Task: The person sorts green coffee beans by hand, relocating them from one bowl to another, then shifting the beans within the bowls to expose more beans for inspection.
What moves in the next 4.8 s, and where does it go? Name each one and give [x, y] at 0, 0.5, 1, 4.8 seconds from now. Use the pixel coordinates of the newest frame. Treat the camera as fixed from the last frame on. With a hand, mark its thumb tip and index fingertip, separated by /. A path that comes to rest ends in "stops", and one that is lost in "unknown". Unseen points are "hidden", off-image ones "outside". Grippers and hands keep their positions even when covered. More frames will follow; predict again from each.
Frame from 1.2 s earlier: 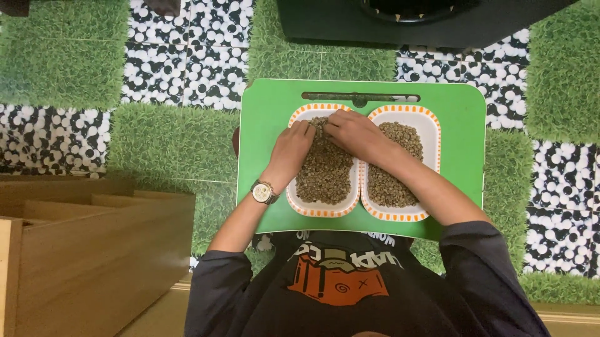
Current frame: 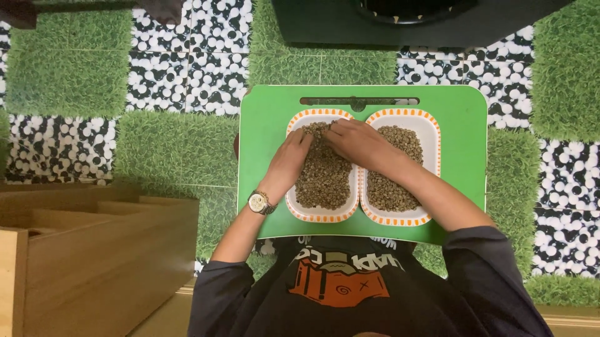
green coffee bean: [325, 134] [349, 140] [391, 150] hidden
green coffee bean: hidden [314, 140] [377, 148] hidden
left hand: [298, 150]/[310, 142] [303, 152]/[317, 147] [349, 157]/[372, 152] [309, 136]/[311, 132]
right hand: [333, 142]/[335, 139] [354, 143]/[351, 140] [396, 155]/[396, 148] [402, 179]/[414, 172]

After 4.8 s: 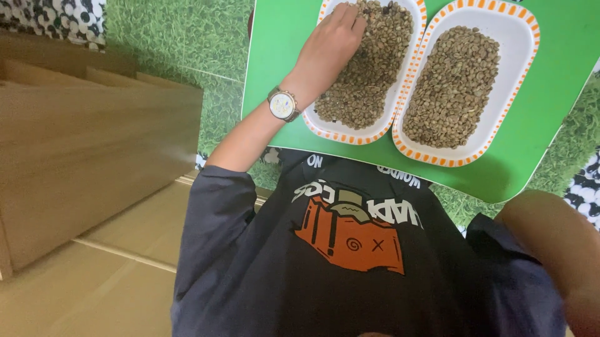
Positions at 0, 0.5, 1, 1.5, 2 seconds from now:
green coffee bean: hidden hidden [384, 16] [419, 41] hidden
green coffee bean: hidden hidden [359, 46] [423, 57] hidden
left hand: [351, 34]/[356, 28] [353, 33]/[362, 22] [359, 51]/[355, 50] [412, 74]/[418, 68] [405, 124]/[424, 108]
right hand: [491, 126]/[518, 120] [403, 36]/[407, 25] [382, 30]/[393, 23] [420, 46]/[428, 40] outside/[555, 103]

